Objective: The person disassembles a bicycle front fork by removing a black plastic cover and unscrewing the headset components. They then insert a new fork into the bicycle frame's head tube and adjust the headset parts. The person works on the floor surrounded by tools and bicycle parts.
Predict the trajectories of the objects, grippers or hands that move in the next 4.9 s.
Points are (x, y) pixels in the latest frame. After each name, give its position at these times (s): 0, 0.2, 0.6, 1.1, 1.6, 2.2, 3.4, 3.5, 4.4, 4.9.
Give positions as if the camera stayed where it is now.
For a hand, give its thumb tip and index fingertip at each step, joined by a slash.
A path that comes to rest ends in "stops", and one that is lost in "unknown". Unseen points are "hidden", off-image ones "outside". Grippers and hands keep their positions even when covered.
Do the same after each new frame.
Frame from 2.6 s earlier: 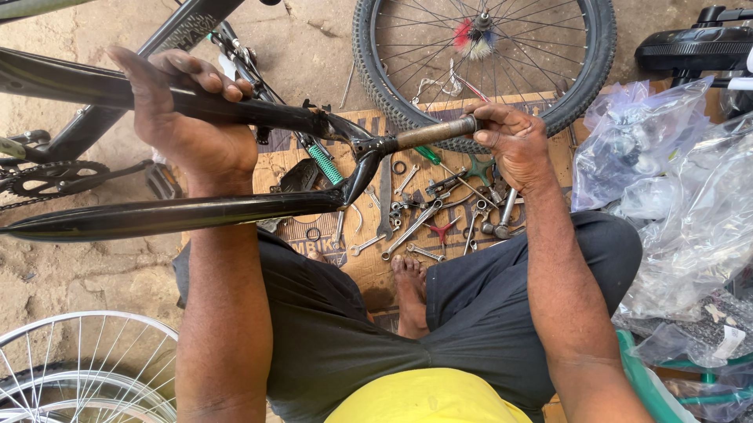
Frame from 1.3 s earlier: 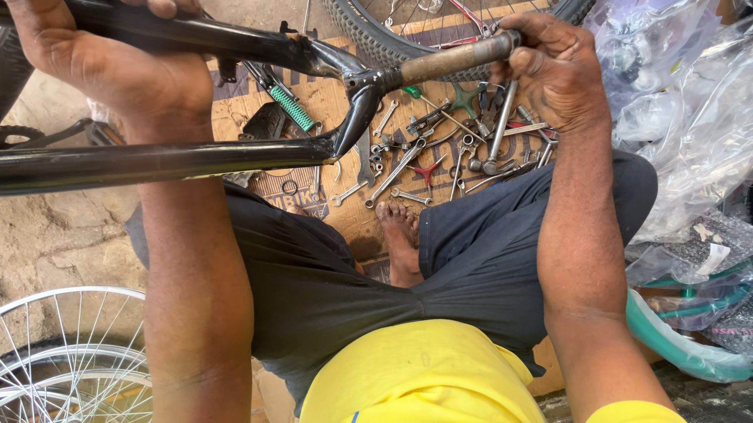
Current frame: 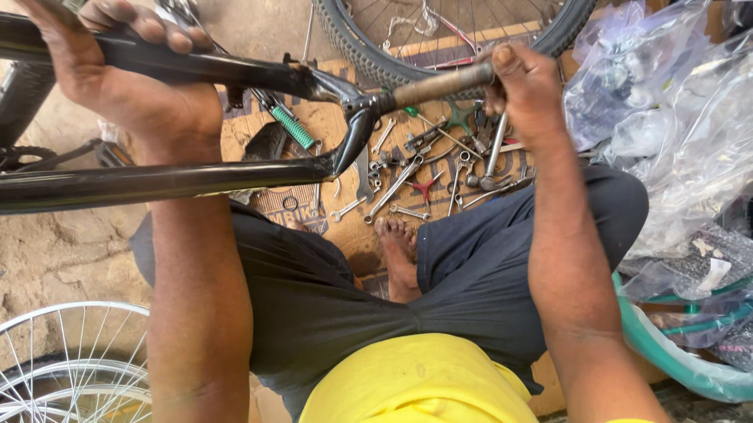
black bicycle front fork: (241, 73) (234, 74) (225, 74) (229, 83) (219, 76) (235, 72) (510, 111) (499, 122) (482, 109) (526, 121)
dark headset ring nut: (489, 73) (489, 79) (478, 81) (469, 99) (474, 86) (470, 80) (554, 254) (542, 240) (549, 164) (571, 170)
small purplish plastic bag: (624, 71) (624, 71) (624, 71) (624, 71) (624, 71) (624, 71) (624, 71) (624, 71) (624, 71) (645, 89)
left hand: (31, 36)/(120, 26) (42, 35)/(135, 31) (37, 17)/(125, 29) (46, 19)/(136, 28) (44, 23)/(129, 28) (36, 10)/(124, 18) (577, 55)/(569, 71) (560, 54)/(556, 67) (534, 51)/(510, 76) (590, 75)/(557, 96)
right hand: (503, 54)/(477, 69) (490, 58)/(472, 68) (484, 70)/(472, 67) (467, 67)/(452, 67) (477, 76)/(464, 66) (472, 76)/(461, 61) (563, 249)/(556, 239) (553, 239)/(538, 232) (539, 166)/(554, 170) (561, 161)/(561, 169)

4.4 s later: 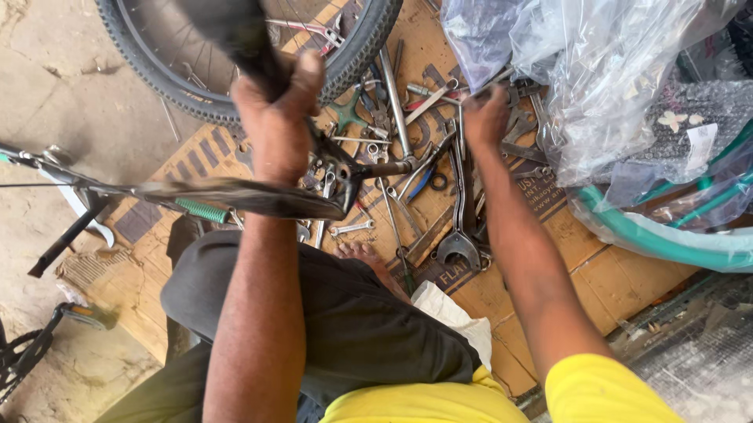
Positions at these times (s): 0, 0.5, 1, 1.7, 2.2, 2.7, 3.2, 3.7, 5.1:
black bicycle front fork: (300, 153) (359, 133) (362, 142) (360, 153) (368, 151) (365, 147) (391, 137) (454, 117) (399, 126)
dark headset ring nut: (409, 166) (436, 162) (437, 163) (425, 173) (437, 174) (425, 158) hidden hidden hidden
large clear plastic bag of parts: (600, 71) (600, 71) (600, 71) (654, 79) (630, 64) (583, 72) (620, 56) (487, 5) hidden
small purplish plastic bag: (480, 35) (482, 19) outside outside stops
left hand: (313, 58)/(309, 98) (395, 45)/(381, 81) (397, 47)/(383, 82) (398, 64)/(387, 83) (417, 65)/(393, 94) (424, 67)/(404, 80) (436, 102)/(419, 103) (471, 124)/(454, 109) (440, 105)/(421, 101)
right hand: (465, 100)/(483, 94) (492, 72)/(497, 80) (409, 7)/(412, 5) (596, 103)/(588, 76) (630, 39)/(706, 18) (511, 84)/(552, 40) (557, 51)/(565, 56) (394, 44)/(400, 30) unknown

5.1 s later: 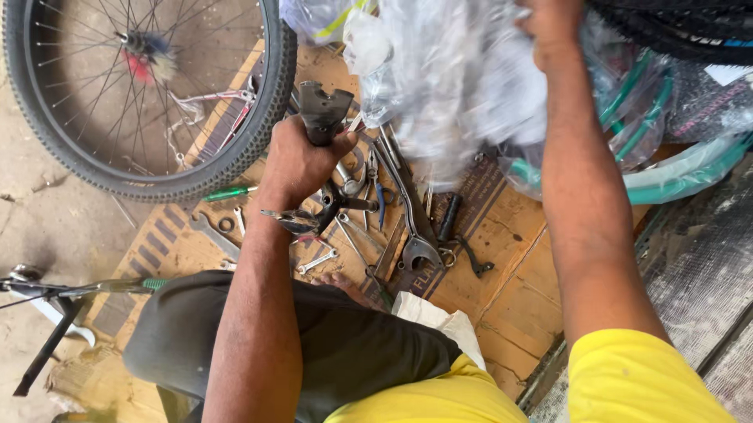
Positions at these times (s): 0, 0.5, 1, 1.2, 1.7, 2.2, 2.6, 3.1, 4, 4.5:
black bicycle front fork: (320, 165) (318, 163) (312, 173) (314, 173) (344, 159) (217, 166) (37, 257) (56, 315) (122, 248) (160, 252)
large clear plastic bag of parts: hidden (417, 63) (407, 78) (405, 71) (270, 120) stops
bubble-wrapped bicycle saddle: hidden (462, 136) (460, 138) (439, 157) (434, 137) (419, 169) stops
left hand: (351, 137)/(336, 136) (353, 136)/(335, 127) (346, 142)/(332, 143) (349, 142)/(336, 137) (373, 133)/(355, 122) (217, 86)/(208, 91) outside (131, 288)/(122, 290) (152, 282)/(161, 289) (158, 283)/(186, 278)

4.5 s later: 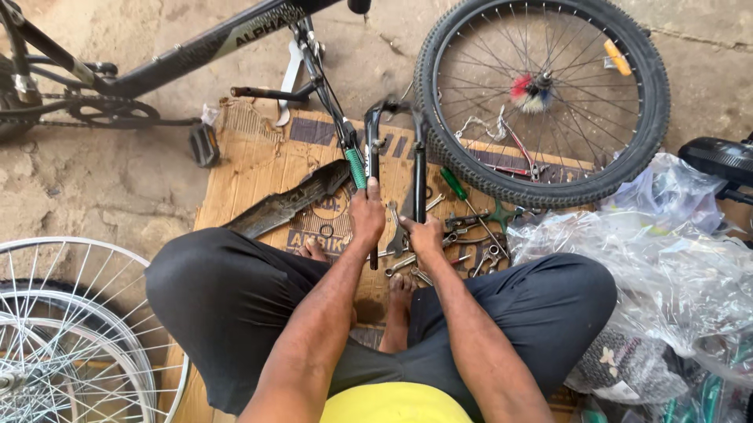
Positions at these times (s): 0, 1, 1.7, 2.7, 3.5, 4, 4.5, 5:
black bicycle front fork: (397, 170) (400, 173) (424, 174) (413, 169) (371, 153) (384, 133) (401, 171) (438, 114)
dark headset ring nut: hidden (392, 80) (386, 87) (389, 82) (413, 29) (416, 10) (399, 76) hidden
left hand: (375, 181)/(372, 193) (389, 202)/(373, 209) (434, 208)/(423, 201) (399, 198)/(397, 203) (389, 202)/(399, 215) (375, 180)/(385, 200) (378, 201)/(385, 214) (398, 179)/(404, 191)
right hand: (401, 219)/(408, 220) (403, 224)/(406, 226) (415, 211)/(402, 213) (416, 216)/(425, 211) (372, 219)/(382, 218) (399, 210)/(406, 203) (409, 221)/(415, 223) (431, 192)/(437, 190)

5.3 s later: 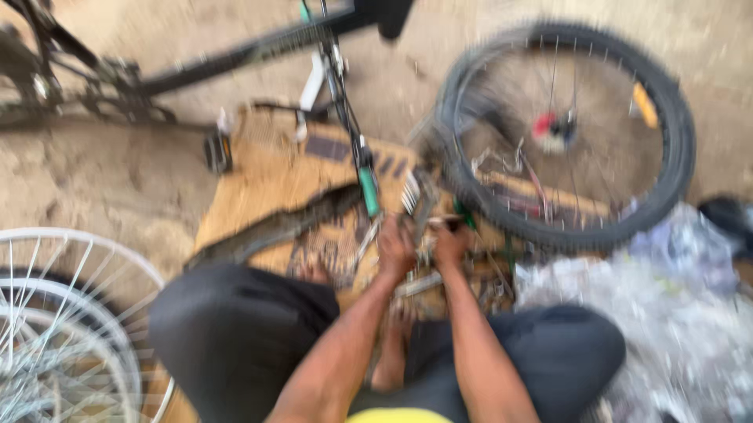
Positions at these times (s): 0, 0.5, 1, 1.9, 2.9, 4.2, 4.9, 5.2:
black bicycle front fork: (445, 170) (426, 175) (413, 195) (436, 175) (412, 206) (430, 215) (437, 208) (438, 208)
dark headset ring nut: hidden hidden (403, 108) hidden (408, 122) (428, 117) (435, 120) (437, 119)
left hand: (412, 223)/(410, 220) (405, 202)/(404, 219) (397, 223)/(398, 236) (417, 226)/(422, 223) (399, 235)/(399, 240) (429, 237)/(426, 243) (432, 232)/(429, 237) (434, 233)/(431, 238)
right hand: (438, 227)/(445, 227) (427, 227)/(435, 227) (429, 222)/(436, 222) (437, 227)/(448, 226) (424, 234)/(435, 232) (588, 252)/(571, 223) (549, 237)/(546, 222) (562, 238)/(552, 220)

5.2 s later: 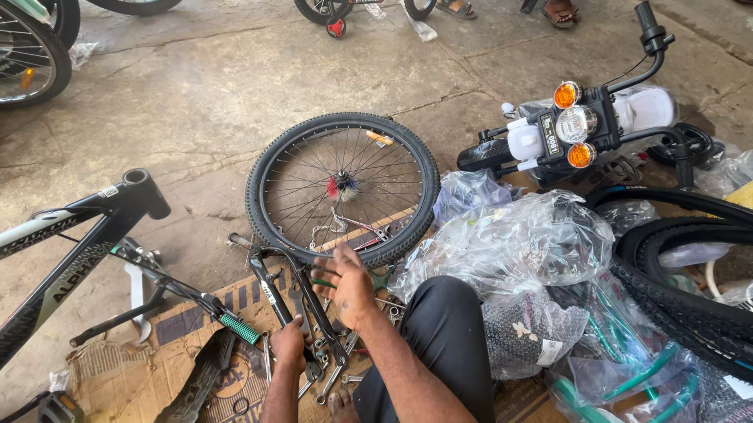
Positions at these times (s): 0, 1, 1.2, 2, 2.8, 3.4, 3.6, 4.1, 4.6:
black bicycle front fork: (288, 296) (287, 298) (290, 298) (256, 259) (273, 300) (261, 320) (241, 321) (188, 355) (186, 369)
dark headset ring nut: (234, 237) (228, 238) (232, 237) (211, 170) (373, 185) (328, 186) (269, 184) (299, 253) (271, 288)
left hand: (299, 317)/(303, 323) (297, 318)/(301, 324) (300, 314)/(300, 321) (261, 306)/(250, 304) (207, 358)/(204, 340) (271, 360)/(267, 340) (246, 356)/(244, 350) (181, 357)/(170, 347) (171, 380)/(175, 358)
right hand: (337, 251)/(339, 244) (311, 278)/(311, 270) (311, 279)/(310, 273) (353, 244)/(343, 247) (341, 233)/(320, 236) (292, 274)/(284, 260) (301, 249)/(288, 249) (288, 240)/(282, 251) (264, 290)/(259, 287)

